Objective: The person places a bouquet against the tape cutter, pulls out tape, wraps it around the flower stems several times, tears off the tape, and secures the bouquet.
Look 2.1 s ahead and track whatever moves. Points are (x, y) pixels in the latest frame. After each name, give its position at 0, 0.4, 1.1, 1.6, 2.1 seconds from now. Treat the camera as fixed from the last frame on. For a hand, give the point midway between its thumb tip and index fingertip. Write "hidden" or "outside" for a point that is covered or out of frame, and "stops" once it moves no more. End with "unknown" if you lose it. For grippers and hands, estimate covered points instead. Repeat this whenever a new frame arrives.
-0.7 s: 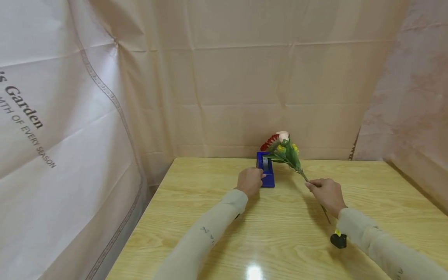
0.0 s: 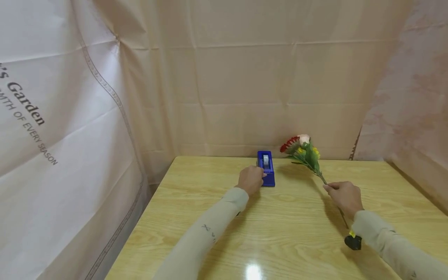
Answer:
artificial flower bouquet: (310, 162) (319, 165) (335, 171) (336, 174) hidden
right hand: (326, 185) (334, 189) (349, 196) (348, 201) unknown

